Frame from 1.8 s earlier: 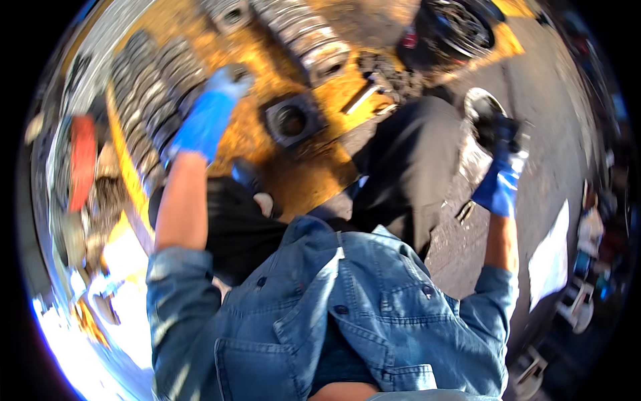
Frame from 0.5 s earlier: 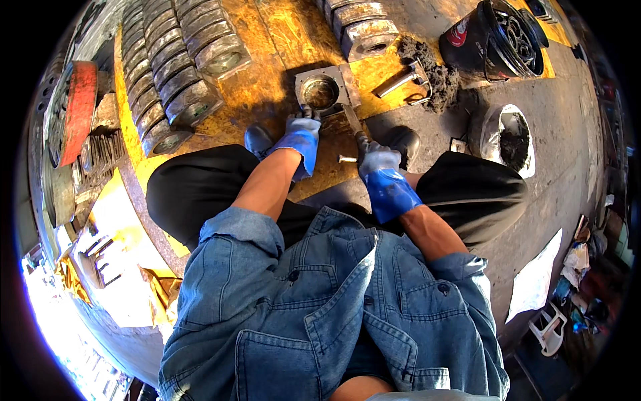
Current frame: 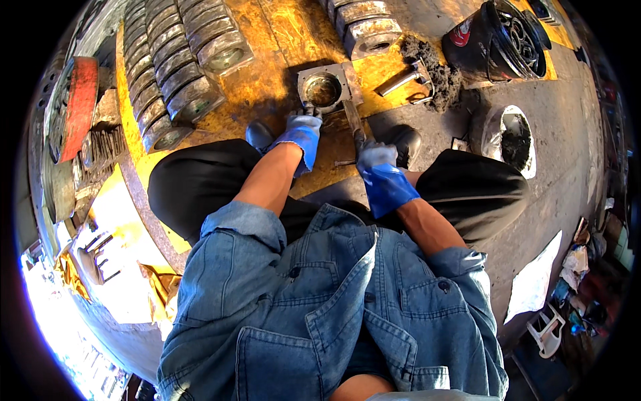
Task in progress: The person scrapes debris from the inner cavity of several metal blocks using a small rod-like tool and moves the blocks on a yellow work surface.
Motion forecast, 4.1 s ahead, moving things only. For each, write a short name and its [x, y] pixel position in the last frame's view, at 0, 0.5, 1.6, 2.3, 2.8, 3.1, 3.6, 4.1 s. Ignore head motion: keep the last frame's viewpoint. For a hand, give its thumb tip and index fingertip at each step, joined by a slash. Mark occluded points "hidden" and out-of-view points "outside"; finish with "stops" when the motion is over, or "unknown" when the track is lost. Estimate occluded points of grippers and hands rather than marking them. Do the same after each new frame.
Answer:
flat metal scraper with bolt handle: [356, 124] [349, 111] [344, 86] [347, 85] [382, 91] [375, 92] [384, 90] [379, 96]
left hand: [291, 112]/[295, 105] [291, 111]/[294, 103] [312, 125]/[311, 119] [313, 123]/[311, 120] [292, 112]/[288, 110] [300, 125]/[296, 129] [307, 132]/[300, 130] [306, 140]/[300, 131]
right hand: [366, 153]/[364, 140] [360, 131]/[357, 124] [351, 111]/[352, 108] [355, 103]/[354, 97] [394, 107]/[388, 97] [383, 105]/[381, 104] [387, 100]/[385, 98] [379, 105]/[378, 106]

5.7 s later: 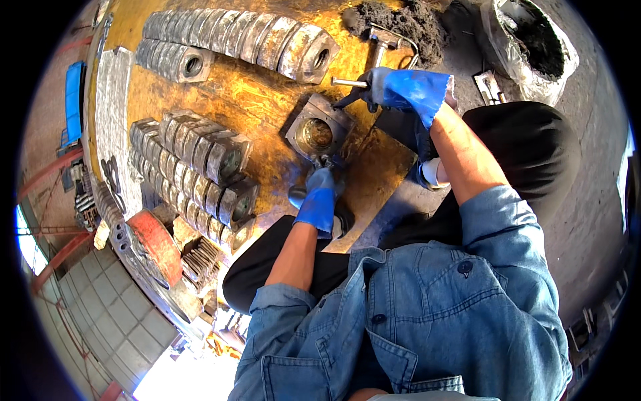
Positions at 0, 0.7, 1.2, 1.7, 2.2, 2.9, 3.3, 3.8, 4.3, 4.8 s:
flat metal scraper with bolt handle: [357, 94] [365, 98] [366, 97] [363, 86] [356, 102] [369, 95] [368, 100] [363, 100] [353, 93] [349, 92]
left hand: [341, 181]/[330, 166] [344, 175]/[335, 166] [337, 167]/[328, 163] [331, 161]/[329, 165] [327, 161]/[327, 163] [331, 165]/[326, 165] [331, 167]/[325, 163] [340, 177]/[327, 162] stops
right hand: [360, 97]/[363, 99] [375, 101]/[368, 101] [378, 102]/[369, 97] [384, 91]/[372, 87] [379, 108]/[369, 105] [377, 97]/[373, 100] [379, 106]/[374, 102] [379, 107]/[367, 102] [359, 95]/[360, 101] [355, 88]/[350, 93]

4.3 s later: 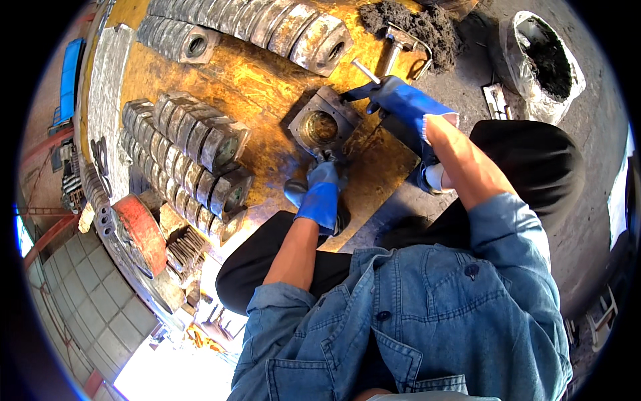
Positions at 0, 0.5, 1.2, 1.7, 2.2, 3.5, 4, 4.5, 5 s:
flat metal scraper with bolt handle: [367, 90] [363, 88] [368, 93] [329, 80] [304, 91] [320, 84] [341, 72] [354, 72] [308, 77]
left hand: [344, 170]/[332, 157] [346, 174]/[335, 156] [345, 154]/[338, 149] [286, 127]/[274, 117] [150, 174]/[147, 170] [147, 182]/[144, 176] [154, 173]/[149, 169] [156, 170]/[137, 159] [156, 173]/[139, 163]
right hand: [373, 93]/[372, 99] [370, 86]/[364, 90] [377, 89]/[373, 89] [338, 87]/[336, 86] [302, 86]/[303, 94] [328, 73]/[321, 78] [353, 59]/[340, 65] [366, 58]/[351, 65] [318, 68]/[310, 67]

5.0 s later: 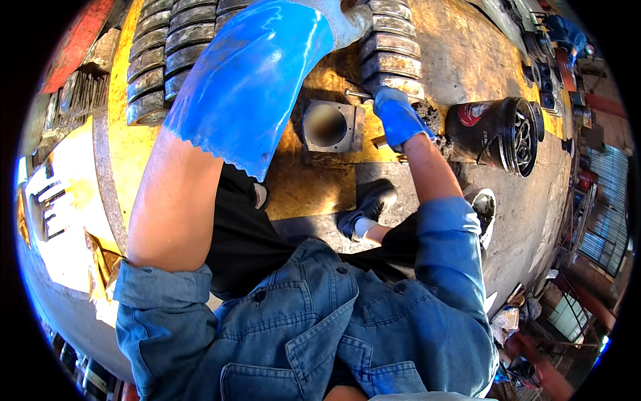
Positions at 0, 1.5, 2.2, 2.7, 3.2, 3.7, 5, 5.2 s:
flat metal scraper with bolt handle: [365, 93] [361, 95] [390, 114] [371, 133] [391, 131] [394, 132] [406, 135] [406, 140]
left hand: [355, 18]/outside [357, 31]/outside [356, 36]/outside [351, 39]/outside [341, 28]/outside [358, 36]/[351, 0] [363, 39]/outside [359, 35]/outside
right hand: [380, 99]/[372, 90] [364, 101]/[359, 102] [394, 113]/[387, 115] [383, 135]/[380, 128] [388, 137]/[383, 141] [398, 136]/[390, 139] [397, 137]/[398, 135] [409, 144]/[403, 143]

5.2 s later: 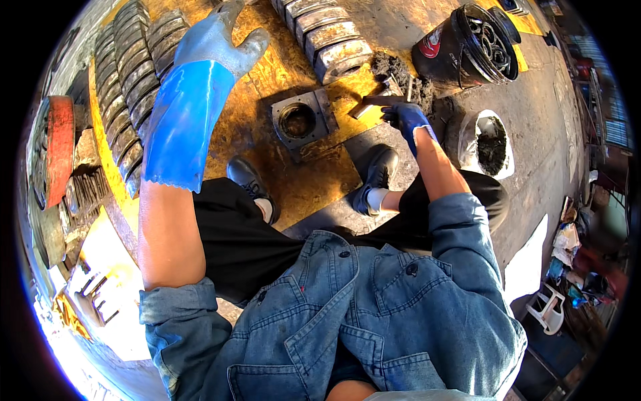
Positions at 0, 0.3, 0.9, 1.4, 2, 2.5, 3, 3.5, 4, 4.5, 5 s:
flat metal scraper with bolt handle: [387, 100] [389, 110] [374, 112] [360, 111] [355, 109] [358, 110] [380, 116] [446, 99] [525, 126] [508, 171] [485, 193]
left hand: [259, 35]/[236, 4] [281, 36]/[262, 2] [282, 41]/[259, 11] [282, 47]/[260, 14] [277, 55]/[263, 23] [288, 57]/[275, 24] [307, 43]/[288, 11] [294, 40]/[277, 9] [286, 48]/[270, 19] [249, 69]/[243, 43] [257, 75]/[251, 57]
right hand: [391, 103]/[385, 105] [401, 119]/[392, 116] [380, 120]/[376, 118] [365, 118]/[361, 119] [359, 118]/[355, 119] [362, 123]/[353, 121] [386, 129]/[380, 125] [450, 110]/[449, 109] [525, 138]/[525, 137] [509, 179]/[505, 175] [480, 210]/[481, 203]

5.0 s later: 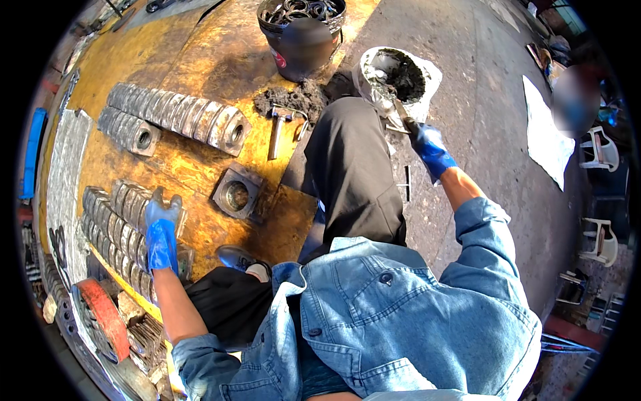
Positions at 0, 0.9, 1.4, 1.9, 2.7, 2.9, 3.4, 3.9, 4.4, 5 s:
flat metal scraper with bolt handle: [403, 113] [426, 126] [424, 18] [227, 167] [233, 163] [225, 167] [213, 173] [201, 168] [258, 58] [397, 88]
left hand: [171, 197]/[161, 189] [185, 208]/[169, 204] [208, 215]/[205, 221] [246, 224]/[244, 224] [230, 212]/[231, 213] [229, 210]/[232, 212] [219, 215]/[215, 217] [103, 209]/[99, 220] [114, 197]/[102, 203] [110, 209]/[99, 211]
right hand: [413, 130]/[408, 124] [436, 139]/[429, 136] [444, 37]/[418, 24] [243, 164]/[243, 168] [245, 156]/[246, 161] [236, 157]/[237, 164] [221, 165]/[223, 170] [210, 161]/[211, 167] [278, 56]/[272, 65] [417, 97]/[412, 100]

